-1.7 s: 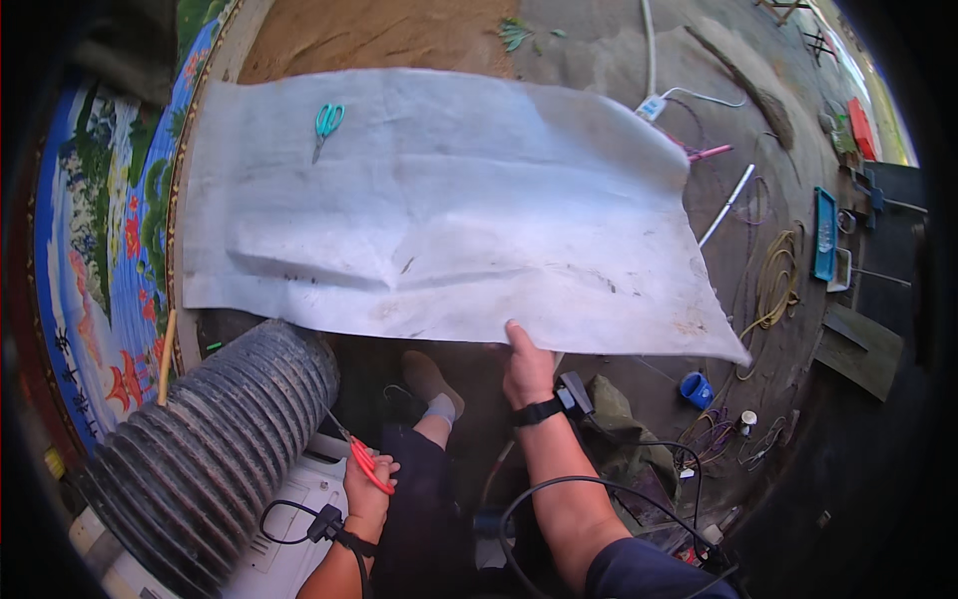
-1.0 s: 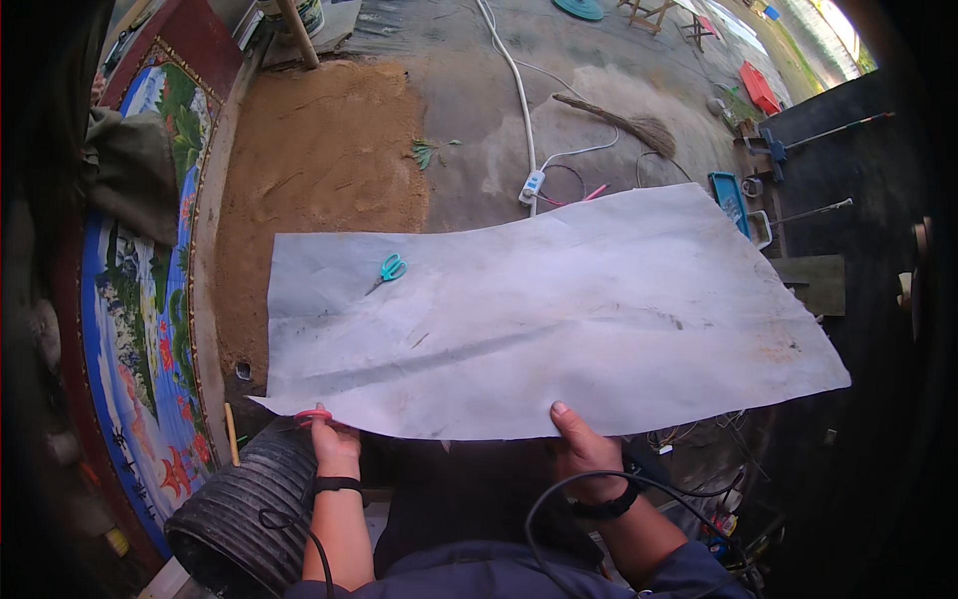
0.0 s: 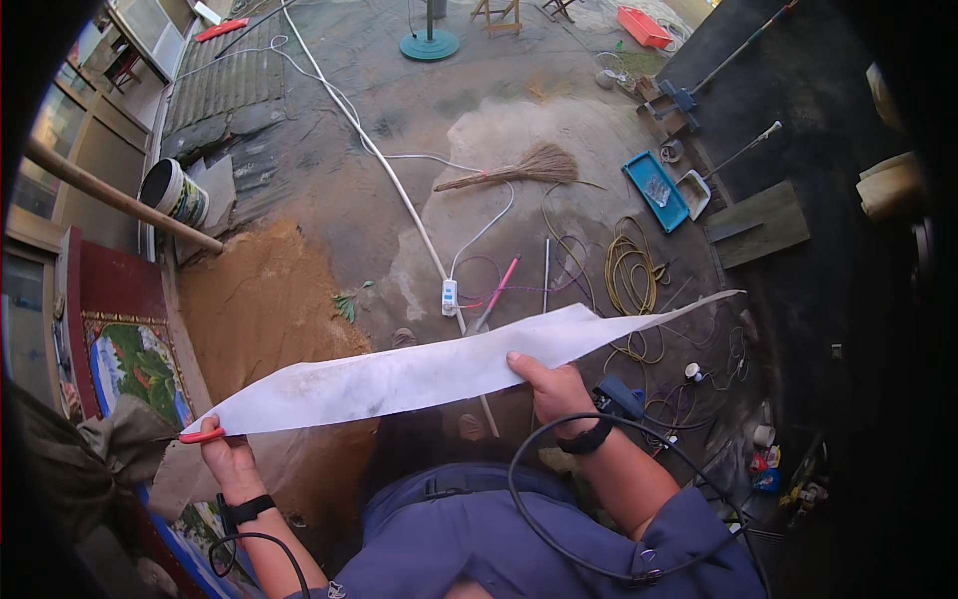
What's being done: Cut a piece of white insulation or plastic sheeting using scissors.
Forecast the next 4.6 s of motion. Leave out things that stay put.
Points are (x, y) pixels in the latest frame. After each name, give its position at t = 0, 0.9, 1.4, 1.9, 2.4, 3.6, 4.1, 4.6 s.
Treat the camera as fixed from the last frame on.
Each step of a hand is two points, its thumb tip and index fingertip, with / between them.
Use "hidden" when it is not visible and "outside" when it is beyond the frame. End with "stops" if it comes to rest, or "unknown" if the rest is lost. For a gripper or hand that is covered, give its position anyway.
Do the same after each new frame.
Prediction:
large white sheet: (442, 374) (497, 97) (566, 18) outside outside outside outside outside
red-handled scissors: (195, 437) (280, 107) outside outside outside outside outside outside
left hand: (215, 417)/(213, 412) (314, 105)/(313, 106) outside outside outside outside outside outside
right hand: (514, 355)/(506, 347) (591, 107)/(582, 107) (651, 55)/(645, 56) (678, 34)/(678, 37) (711, 24)/(710, 30) outside/(711, 5) outside/(716, 1) outside

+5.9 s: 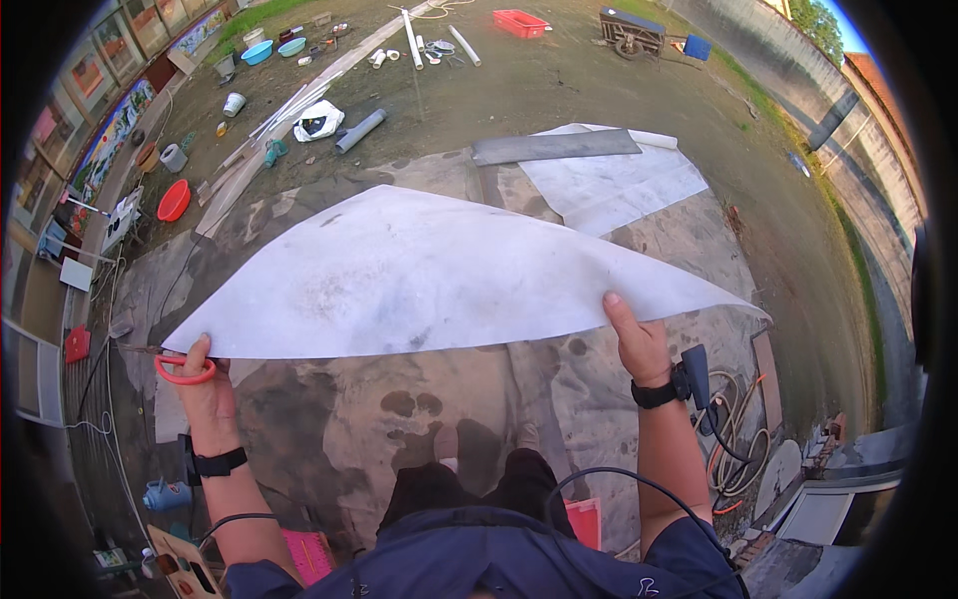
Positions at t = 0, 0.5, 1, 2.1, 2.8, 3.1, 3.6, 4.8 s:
large white sheet: (442, 277) (439, 305) (439, 305) (439, 305) (439, 305) (439, 305) (439, 305) (434, 325)
red-handled scissors: (172, 362) (403, 498) (412, 494) (423, 519) (356, 430) (348, 378) (367, 385) (365, 391)
left hand: (204, 334)/(194, 323) (423, 494)/(424, 491) (436, 490)/(417, 489) (426, 535)/(417, 525) (363, 442)/(365, 441) (361, 386)/(355, 385) (366, 395)/(358, 389) (360, 398)/(357, 392)
right hand: (610, 297)/(605, 275) (613, 417)/(607, 423) (618, 403)/(615, 405) (523, 489)/(524, 492) (431, 434)/(432, 441) (444, 383)/(446, 389) (453, 363)/(451, 368) (435, 366)/(435, 368)

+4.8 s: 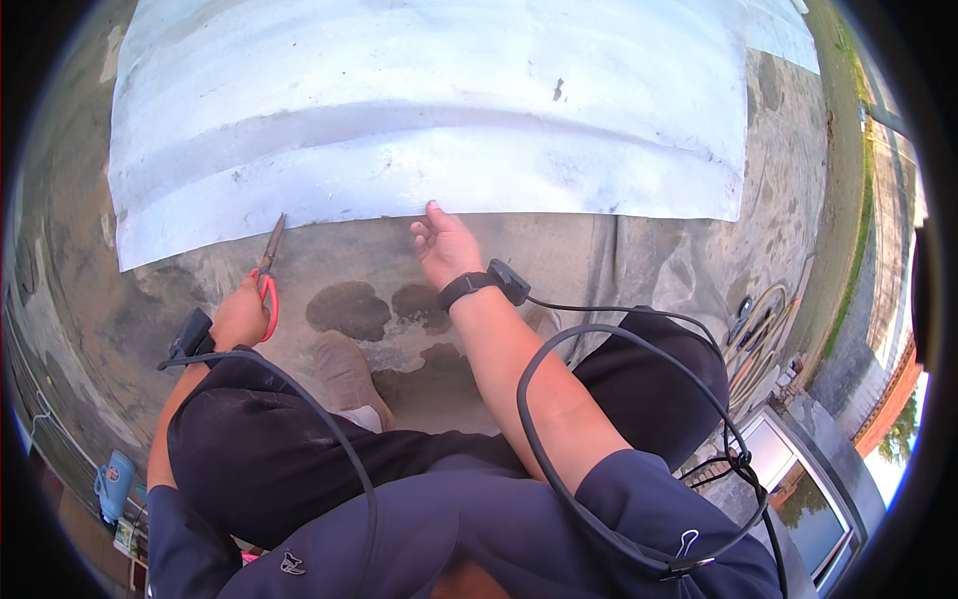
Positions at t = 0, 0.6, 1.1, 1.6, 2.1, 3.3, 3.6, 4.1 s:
large white sheet: (442, 97) (460, 98) (485, 95) (439, 71) (352, 75) (310, 110) stops
red-handled scissors: (266, 280) (267, 280) (254, 283) (283, 269) (286, 277) (199, 266) (200, 254) (202, 257)
left hand: (258, 307)/(250, 287) (256, 303)/(250, 285) (246, 298)/(243, 285) (268, 299)/(262, 291) (278, 308)/(271, 293) (221, 248)/(226, 246) (230, 241)/(223, 243) (230, 244)/(224, 241)
right hand: (433, 204)/(430, 208) (542, 196)/(533, 199) (648, 206)/(642, 209) (654, 195)/(646, 203) (446, 191)/(447, 204) (339, 221)/(337, 228) (335, 211)/(334, 216) (292, 223)/(289, 229)

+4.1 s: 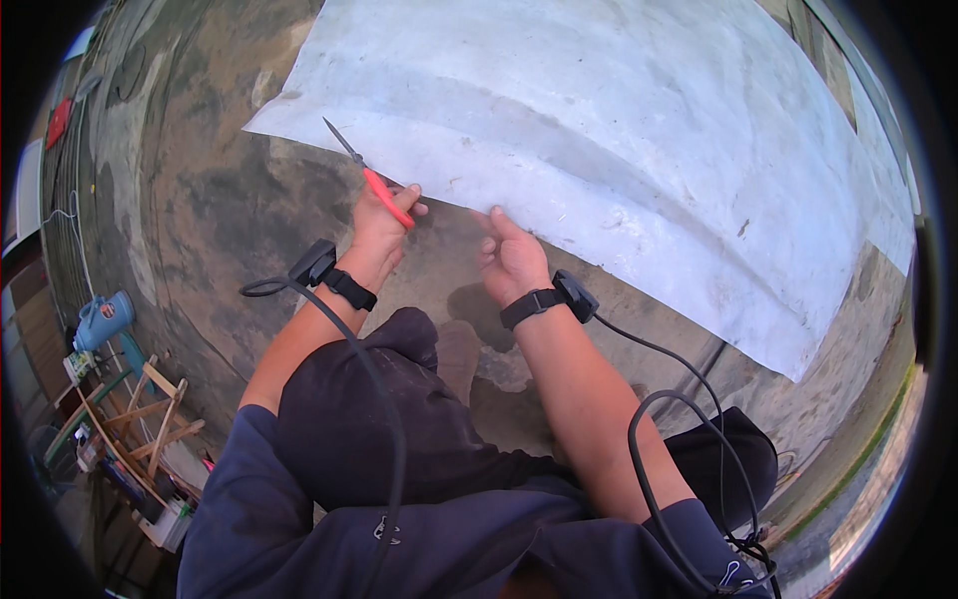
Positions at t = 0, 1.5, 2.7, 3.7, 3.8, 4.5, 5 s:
large white sheet: (591, 123) (585, 143) (591, 147) (595, 152) (600, 153) stops
red-handled scissors: (376, 181) (431, 284) (446, 272) (445, 261) (446, 258) (451, 243) (453, 240)
left hand: (417, 188)/(407, 180) (423, 316)/(438, 287) (441, 308)/(448, 278) (447, 295)/(453, 274) (450, 290)/(456, 272) (454, 277)/(460, 267) (455, 274)/(464, 260)
right hand: (499, 209)/(488, 211) (486, 216)/(483, 224) (485, 218)/(481, 227) (482, 222)/(474, 231) stops

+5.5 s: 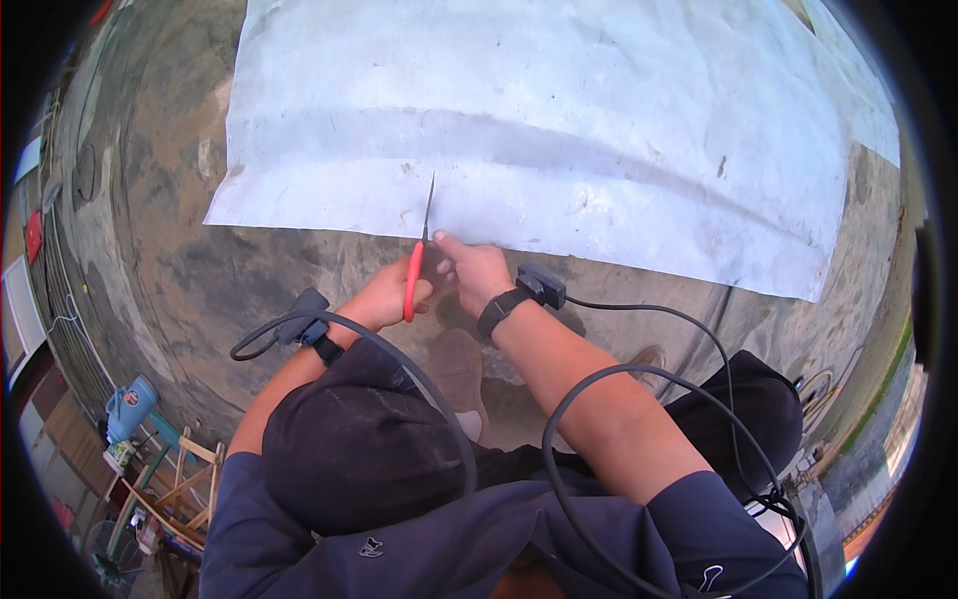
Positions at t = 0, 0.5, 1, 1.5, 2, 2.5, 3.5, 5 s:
red-handled scissors: (419, 253) (418, 252) (416, 248) (419, 245) (413, 234) (415, 227) (407, 213) (408, 199)
left hand: (435, 283)/(436, 267) (426, 286)/(435, 271) (421, 278)/(430, 271) (425, 277)/(436, 270) (416, 264)/(420, 252) (421, 261)/(425, 245) (403, 245)/(403, 242) (395, 232)/(405, 217)
right hand: (439, 233)/(434, 244) (441, 236)/(437, 247) (443, 241)/(438, 250) (442, 243)/(438, 254) (444, 248)/(441, 259) (444, 250)/(441, 259) (445, 259)/(441, 269) (446, 262)/(441, 273)

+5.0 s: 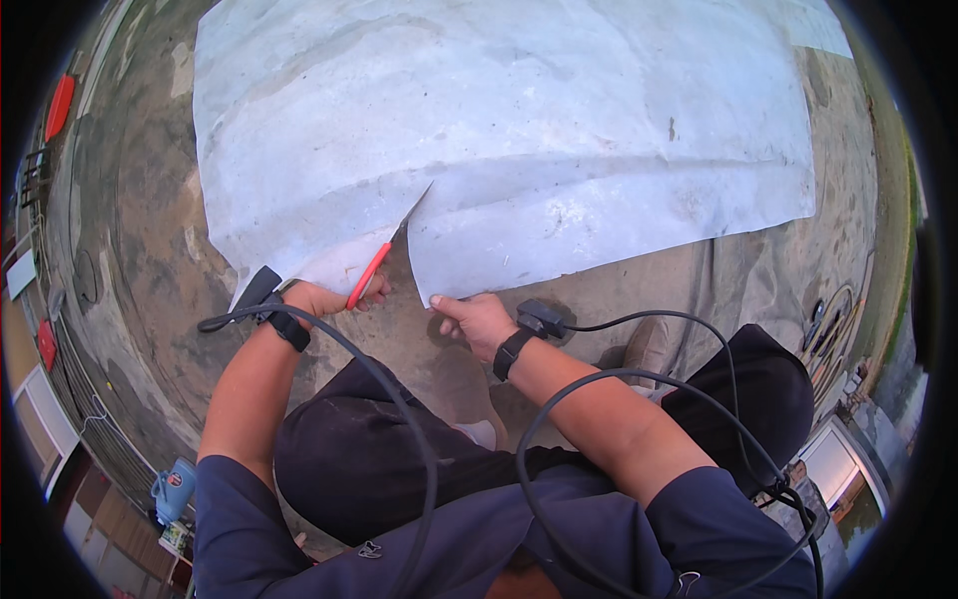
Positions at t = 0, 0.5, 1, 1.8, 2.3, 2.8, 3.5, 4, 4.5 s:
red-handled scissors: (385, 250) (389, 245) (395, 241) (397, 242) (397, 243) (399, 250) (378, 314) (364, 334) (364, 334)
left hand: (380, 284)/(387, 266) (390, 273)/(392, 259) (393, 273)/(398, 249) (391, 277)/(405, 253) (393, 277)/(403, 258) (400, 284)/(406, 272) (371, 305)/(369, 274) (371, 409)/(359, 384) outside
right hand: (435, 299)/(433, 310) (434, 303)/(434, 312) (435, 305)/(434, 311) (436, 306)/(436, 314) (437, 307)/(438, 315) (436, 308)/(436, 316) (437, 305)/(435, 311) (479, 338)/(469, 338) (755, 507)/(730, 466)

